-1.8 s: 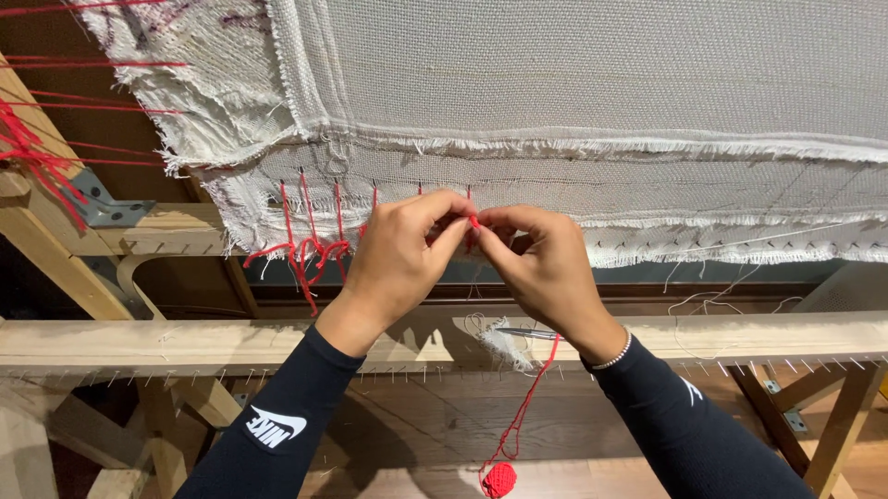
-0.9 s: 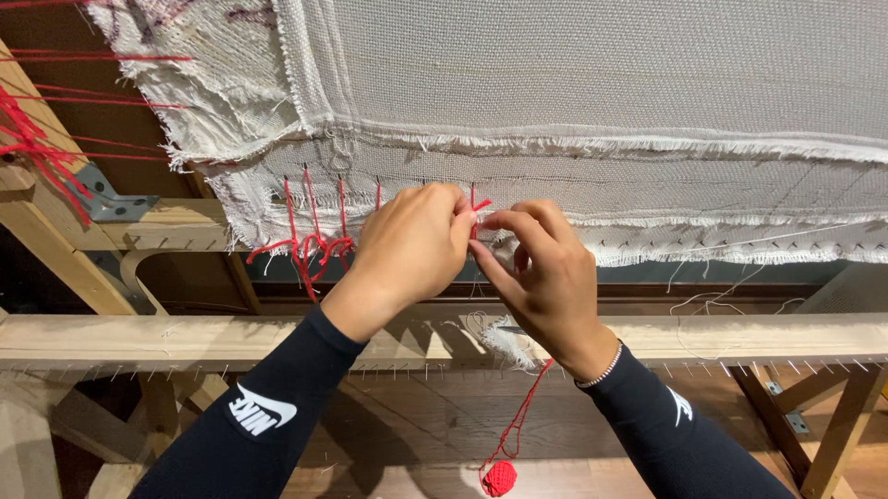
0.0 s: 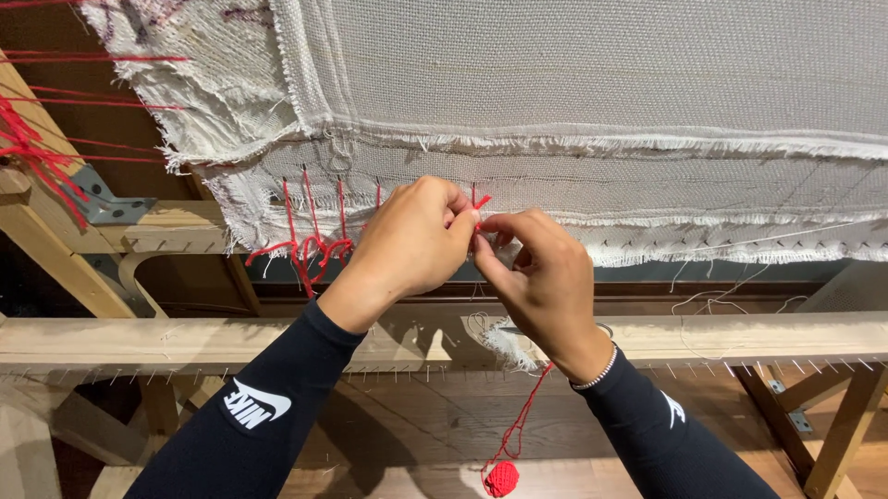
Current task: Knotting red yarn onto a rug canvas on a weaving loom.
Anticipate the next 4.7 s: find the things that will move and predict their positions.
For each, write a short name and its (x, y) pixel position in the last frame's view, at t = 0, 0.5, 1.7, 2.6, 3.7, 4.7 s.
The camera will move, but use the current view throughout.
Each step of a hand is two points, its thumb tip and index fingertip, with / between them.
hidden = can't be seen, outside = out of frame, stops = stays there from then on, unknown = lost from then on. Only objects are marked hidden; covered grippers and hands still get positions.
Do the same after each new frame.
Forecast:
short red yarn piece: (477, 209) (478, 205) (476, 236) (477, 228) (474, 232) (479, 241)
left hand: (472, 215)/(465, 222) (474, 211)/(465, 220) (458, 212)/(454, 215) (473, 218)/(470, 213) (459, 205)/(460, 197) (427, 250)/(421, 249)
right hand: (476, 242)/(487, 228) (476, 234)/(484, 225) (507, 294)/(508, 288) (493, 264)/(489, 237) (500, 291)/(490, 262) (558, 333)/(577, 321)

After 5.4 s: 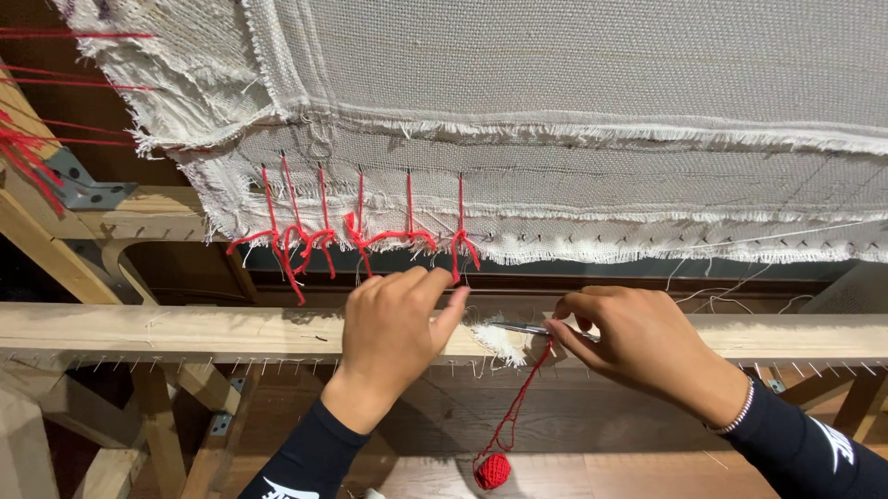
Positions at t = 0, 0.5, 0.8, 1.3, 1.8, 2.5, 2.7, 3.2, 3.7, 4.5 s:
red yarn ball with trailing strand: (522, 394) (532, 385) (549, 360) (532, 295) (557, 258) (629, 277) (540, 287) (714, 342) (715, 335) (669, 340)
left hand: (459, 289)/(441, 289) (528, 323)/(508, 323) (569, 313)/(550, 296) (496, 264)/(481, 264) (535, 198)/(529, 201) (570, 234)/(570, 233) (470, 256)/(476, 255) (660, 271)/(652, 218) (685, 284)/(678, 243) (651, 286)/(637, 240)
right hand: (545, 329)/(563, 319) (567, 327)/(560, 316) (563, 306)/(565, 291) (706, 246)/(696, 234) (725, 224)/(699, 205) (694, 221)/(667, 205) (751, 189)/(722, 172) (665, 258)/(662, 228) (635, 279)/(649, 230) (652, 265)/(649, 230)

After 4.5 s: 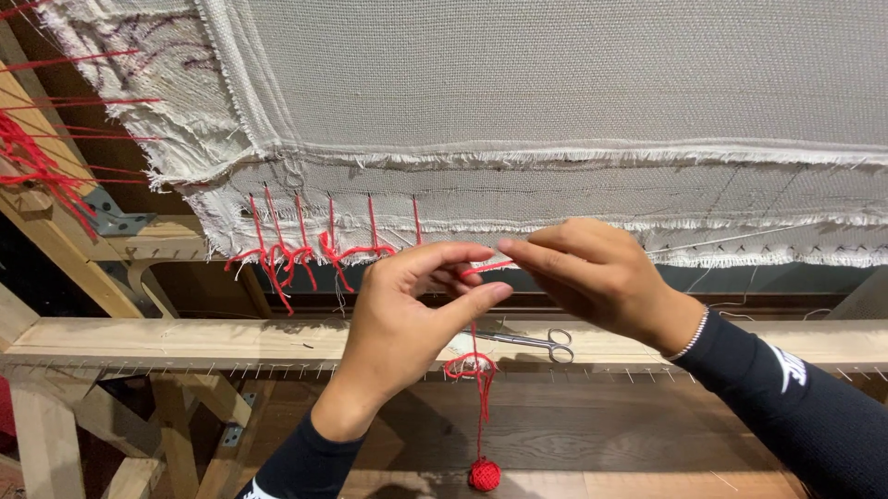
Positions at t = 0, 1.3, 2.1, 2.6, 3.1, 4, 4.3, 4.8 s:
small metal scissors: (534, 342) (532, 319) (572, 296) (506, 252) (475, 244) (463, 263) (463, 252) (550, 188)
red yarn ball with trailing strand: (473, 326) (432, 336) (412, 328) (375, 321) (369, 322) (361, 319) stops
left hand: (498, 289)/(495, 253) (450, 278)/(448, 263) (419, 256)/(420, 252) (404, 220)/(393, 220) (401, 213)/(397, 196) (391, 191)/(391, 184) (400, 186)/(397, 181) (412, 182)/(415, 171)
right hand: (526, 275)/(505, 245) (548, 343)/(541, 315) (501, 269)/(492, 238) (453, 235)/(449, 212) (438, 236)/(426, 200) (466, 259)/(419, 223) (461, 249)/(418, 211) (496, 201)/(490, 184)

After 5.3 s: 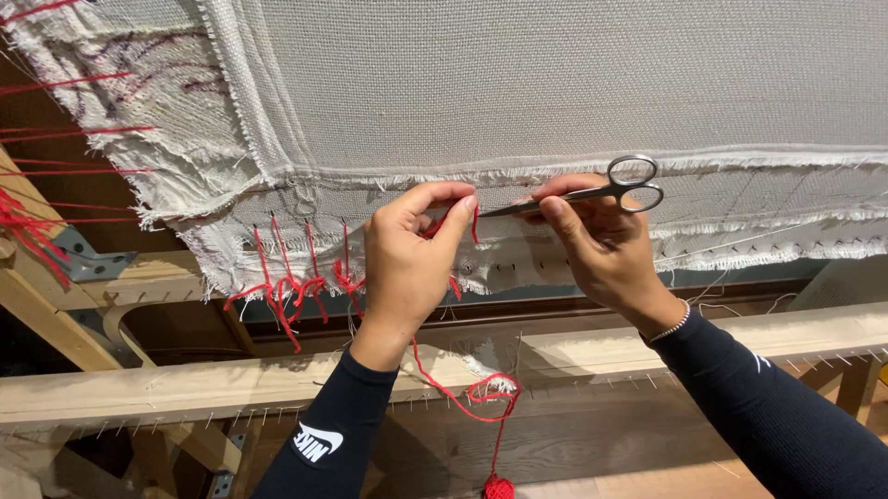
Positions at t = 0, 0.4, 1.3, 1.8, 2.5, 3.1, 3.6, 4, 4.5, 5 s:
small metal scissors: (586, 194) (577, 202) (569, 225) (601, 345) (495, 360) stops
red yarn ball with trailing strand: (416, 349) (414, 352) (423, 376) (422, 374) (425, 356) (424, 351) (418, 359) (422, 371) (420, 382) (449, 358)
left hand: (470, 200)/(470, 188) (466, 205)/(468, 195) (470, 222)/(462, 209) (473, 217)/(465, 212) (471, 220)/(472, 202) (463, 202)/(459, 195) (470, 217)/(463, 206) (480, 234)/(468, 201) (466, 246)/(460, 203) (458, 270)/(470, 256)
right hand: (551, 208)/(542, 192) (542, 213)/(534, 196) (532, 226)/(527, 213) (540, 292)/(522, 284) (520, 321)/(504, 297) (495, 265)/(486, 257) (514, 298)/(504, 289) (524, 315)/(514, 304) (532, 329)/(522, 318) (501, 276)/(491, 266)

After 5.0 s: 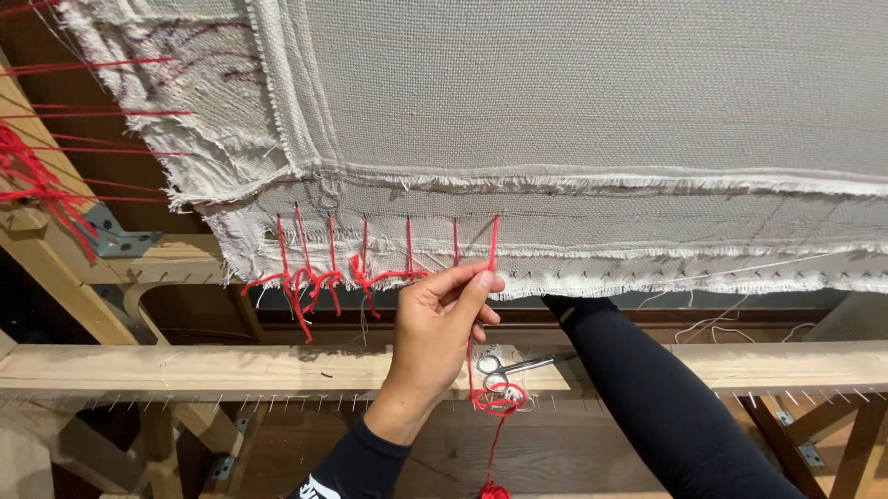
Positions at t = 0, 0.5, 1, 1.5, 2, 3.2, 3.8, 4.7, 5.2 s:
small metal scissors: (518, 367) (518, 367) (518, 367) (518, 367) (513, 380) (609, 357) (638, 387) (593, 376) (584, 369)
red yarn ball with trailing strand: (470, 363) (478, 372) (484, 385) (493, 389) (495, 394) (498, 410) stops
left hand: (485, 279)/(496, 266) (481, 314)/(487, 300) (486, 329)/(489, 319) (494, 332)/(502, 326) (494, 335)/(500, 331) (506, 352)/(509, 335) (509, 351)/(512, 337) (507, 353)/(508, 343) (505, 349)/(508, 345)
right hand: (517, 288)/(508, 277) (523, 297)/(513, 285) (524, 314)/(507, 311) (506, 378)/(503, 398) (544, 388)/(539, 371) (618, 363)/(622, 354) (652, 403)/(633, 377) (624, 421)/(641, 401) (605, 408)/(631, 394)

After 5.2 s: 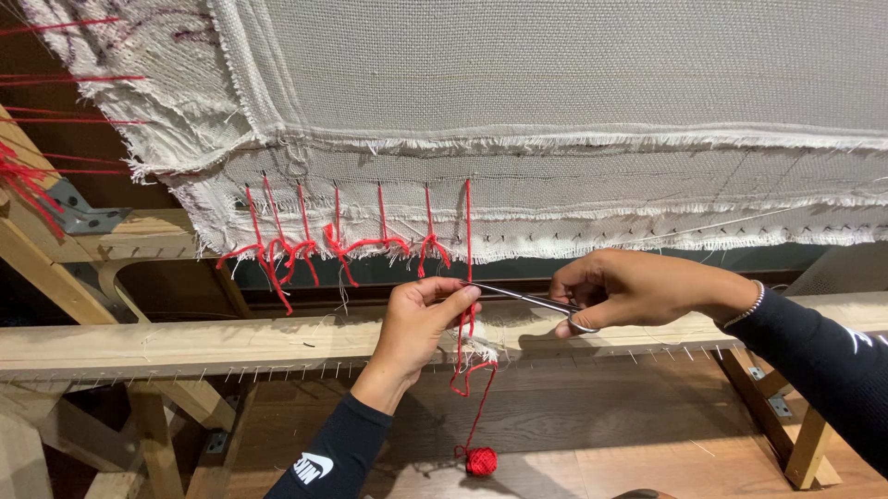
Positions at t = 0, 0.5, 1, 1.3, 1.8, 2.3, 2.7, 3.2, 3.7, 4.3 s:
small metal scissors: (541, 302) (572, 312) (550, 317) (585, 318) stops
red yarn ball with trailing strand: (462, 340) (460, 347) (459, 356) (463, 361) (481, 363) stops
short red yarn piece: hidden (449, 219) (449, 219) (449, 219) (467, 229) (491, 240) (483, 241) (475, 245) (475, 242) (471, 252)
left hand: (471, 293)/(475, 290) (470, 298)/(474, 288) (458, 286)/(470, 276) (461, 294)/(469, 274) (449, 299)/(466, 274) (483, 297)/(482, 279) (476, 298)/(483, 277) (471, 278)/(470, 265) (461, 239)/(456, 228) (462, 296)/(460, 284)
right hand: (560, 337)/(586, 326) (591, 330)/(584, 311) (549, 330)/(531, 306) (494, 284)/(487, 260) (468, 273)/(457, 244) (512, 264)/(502, 256) (495, 280)/(494, 273) (486, 296)/(481, 281) (486, 295)/(478, 276) (475, 287)/(470, 248)

